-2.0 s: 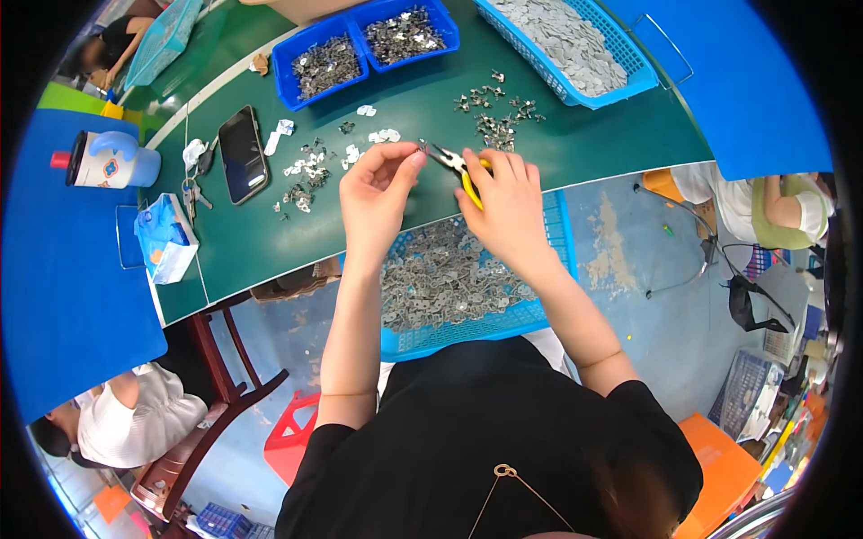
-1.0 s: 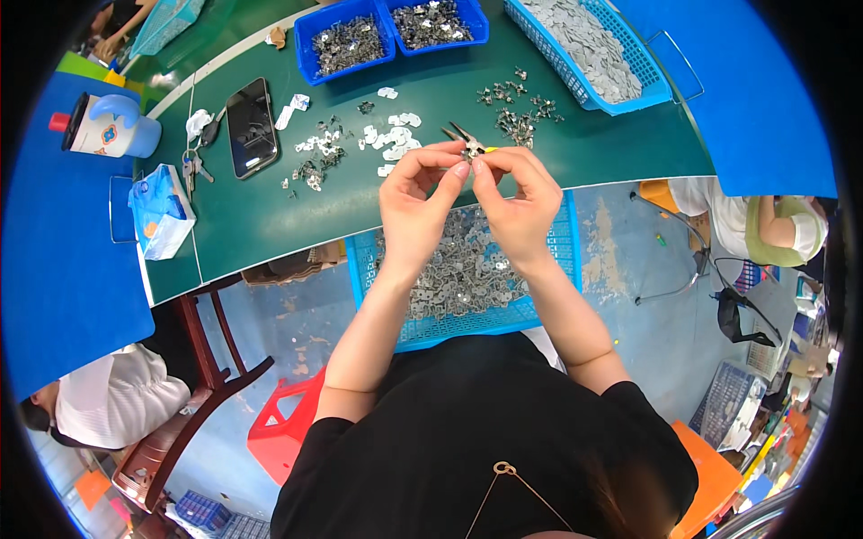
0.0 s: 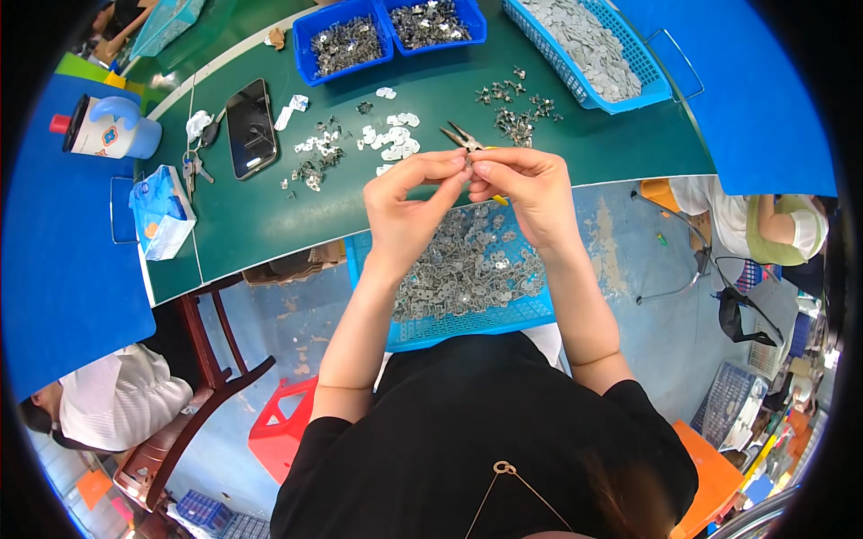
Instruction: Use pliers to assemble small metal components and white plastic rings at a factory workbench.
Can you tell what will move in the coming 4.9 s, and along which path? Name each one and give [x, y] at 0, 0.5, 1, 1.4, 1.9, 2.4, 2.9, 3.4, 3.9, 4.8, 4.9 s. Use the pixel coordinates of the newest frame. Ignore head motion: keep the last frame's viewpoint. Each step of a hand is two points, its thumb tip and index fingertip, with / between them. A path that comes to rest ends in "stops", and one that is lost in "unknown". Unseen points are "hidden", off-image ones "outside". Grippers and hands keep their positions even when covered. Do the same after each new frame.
small metal clip body: [468, 160] [460, 159] [465, 189] [466, 193] [477, 198] [450, 192] [454, 191] [458, 190] [459, 192] [450, 197] [449, 197]
left hand: [464, 178]/[463, 166] [452, 166]/[450, 150] [460, 185]/[455, 166] [461, 203]/[465, 185] [462, 209]/[473, 193] [439, 178]/[448, 175] [459, 199]/[461, 187] [449, 198]/[459, 173] [453, 199]/[451, 183] [458, 210]/[471, 184] [451, 212]/[470, 198]
right hand: [483, 165]/[472, 153] [481, 171]/[478, 150] [477, 178]/[456, 173] [478, 184]/[472, 180] [483, 178]/[470, 181] [477, 199]/[467, 188] [470, 178]/[450, 181] [473, 178]/[466, 169] [470, 185]/[468, 169] [476, 187]/[473, 172] [475, 193]/[472, 178]

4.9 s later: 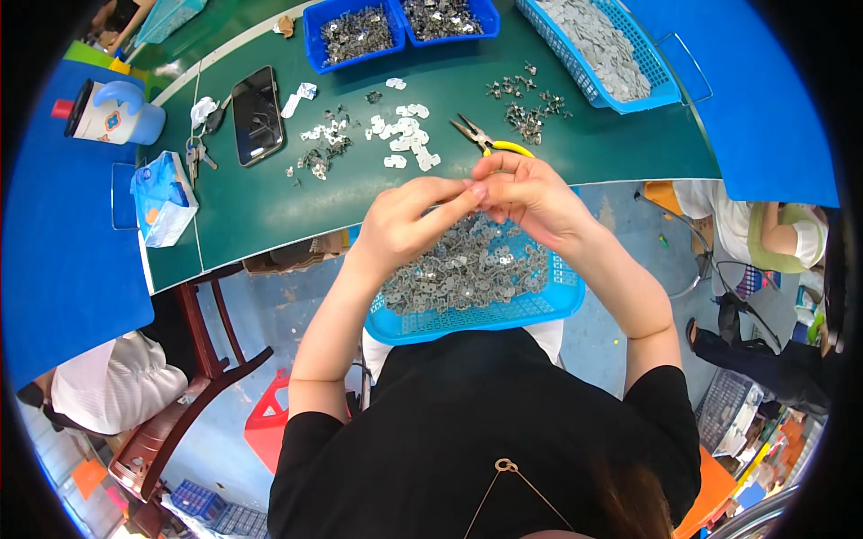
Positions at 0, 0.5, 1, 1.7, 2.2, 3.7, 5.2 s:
yellow-handled pliers: [491, 144] [491, 144] [491, 144] [491, 144] [491, 144] [487, 146] [481, 191]
small metal clip body: [458, 190] [453, 192] [464, 192] [478, 191] [462, 205] [414, 153] [450, 154]
left hand: [458, 205]/[479, 191] [452, 197]/[451, 195] [465, 209]/[424, 230] [473, 206]/[478, 187] [440, 210]/[458, 215] [407, 157]/[413, 140] [452, 171]/[447, 155]
right hand: [483, 186]/[480, 171] [481, 197]/[488, 187] [494, 247]/[492, 241] [487, 185]/[490, 173] [495, 223]/[494, 221] [480, 170]/[494, 129] [481, 202]/[472, 188]

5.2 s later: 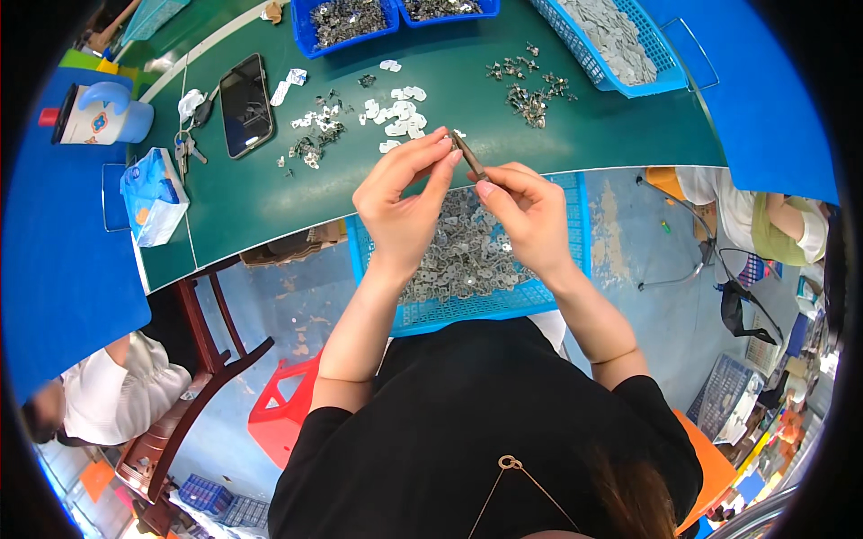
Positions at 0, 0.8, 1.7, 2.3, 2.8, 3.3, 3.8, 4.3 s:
yellow-handled pliers: [483, 177] [482, 179] [518, 155] [537, 132] [501, 173] stops
small metal clip body: [450, 139] [451, 143] [493, 102] hidden hidden hidden hidden hidden
left hand: [452, 157]/[447, 140] [447, 154]/[438, 135] [448, 129]/[454, 130] [463, 135]/[463, 126] [464, 138]/[460, 124] [461, 142]/[458, 129] [453, 127]/[457, 126] [454, 128]/[457, 128]
right hand: [483, 188]/[474, 174] [482, 189]/[471, 177] [525, 142]/[498, 153] [540, 139]/[509, 124] [494, 184]/[484, 157] [495, 183]/[484, 161] [498, 182]/[484, 167] [501, 184]/[481, 172]

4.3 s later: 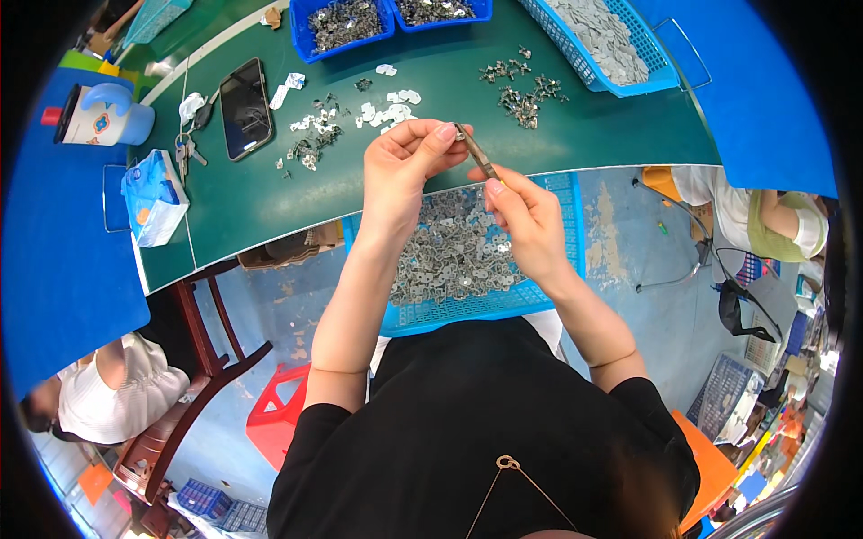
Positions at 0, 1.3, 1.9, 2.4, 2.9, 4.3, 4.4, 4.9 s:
yellow-handled pliers: [494, 175] [484, 127] [434, 120] [434, 120] [434, 120] [483, 101] [468, 118] [456, 109]
small metal clip body: hidden hidden hidden hidden hidden [365, 77] [388, 87] [443, 123]
left hand: [447, 129]/[451, 130] outside/[400, 510] outside outside [259, 177]/[247, 143] [360, 83]/[367, 68] [381, 94]/[387, 75] [429, 137]/[443, 107]
right hand: [494, 183]/[474, 172] [481, 136]/[493, 108] [512, 97]/[526, 60] unknown

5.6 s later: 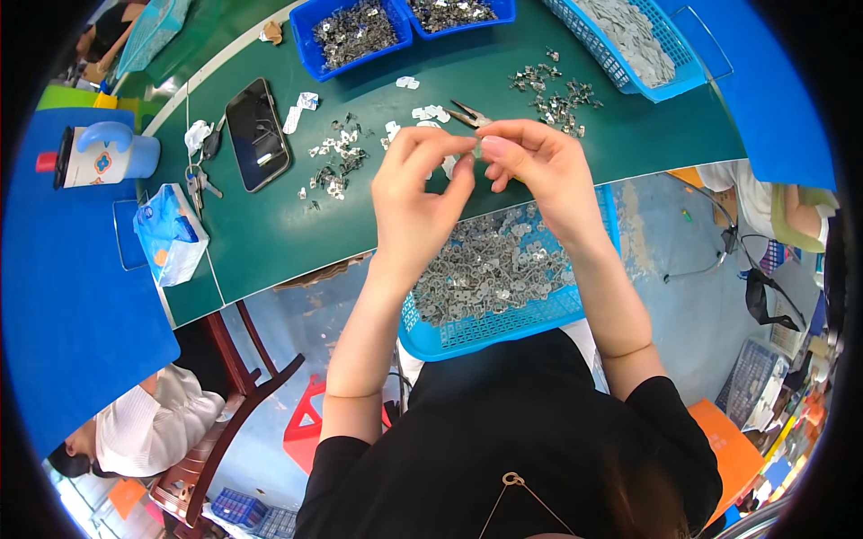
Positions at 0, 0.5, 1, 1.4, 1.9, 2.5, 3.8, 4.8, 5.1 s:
yellow-handled pliers: [484, 123] [484, 123] [484, 123] [484, 123] [493, 128] [522, 116] [499, 201] [552, 173] [579, 123]
small metal clip body: [477, 148] [479, 168] [482, 173] [445, 194] [442, 176] [438, 166] [462, 157] [524, 120] hidden
small flat silver metal piece: hidden hidden hidden [500, 139] [474, 149] stops
left hand: [466, 161]/[464, 143] [467, 167]/[476, 148] [466, 178]/[475, 158] [437, 186]/[439, 177] [441, 182]/[439, 160] [435, 176]/[427, 165] [465, 173]/[454, 169] [474, 137]/[472, 137] [462, 151]/[459, 142]
right hand: [490, 143]/[479, 134] [498, 150]/[480, 148] [496, 177]/[487, 162] [518, 152]/[512, 144] [497, 165]/[510, 121] [522, 137]/[519, 108] [500, 218]/[488, 193] [553, 175]/[528, 190] [570, 133]/[588, 118]

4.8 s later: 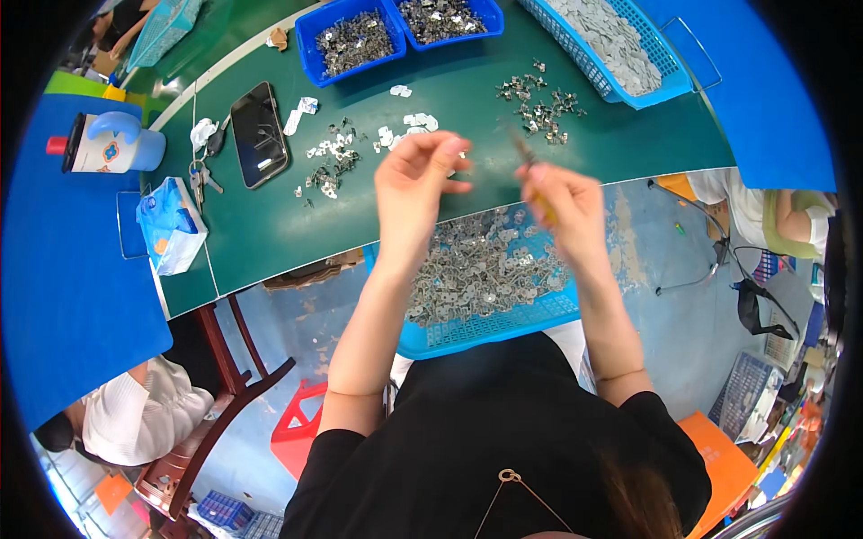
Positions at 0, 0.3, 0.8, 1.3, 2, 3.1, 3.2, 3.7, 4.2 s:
yellow-handled pliers: [533, 177] [561, 130] [516, 194] [512, 193] [514, 213] [433, 197] [416, 208] [389, 226] [387, 236]
small flat silver metal piece: [462, 155] [460, 152] [472, 137] [477, 140] [484, 155] hidden hidden [325, 213] [334, 220]
left hand: [458, 142]/[457, 143] [449, 157]/[447, 148] [473, 153]/[465, 140] [481, 160]/[474, 149] [471, 150]/[481, 159] [317, 207]/[308, 200] [316, 207]/[309, 205] [321, 219]/[318, 216] [311, 224]/[325, 222]
right hand: [534, 178]/[510, 193] [553, 140]/[570, 126] [513, 204]/[500, 179] [510, 202]/[496, 183] [530, 203]/[495, 222] [433, 213]/[429, 179] [419, 223]/[412, 189] [394, 242]/[384, 208] [395, 248]/[380, 217]

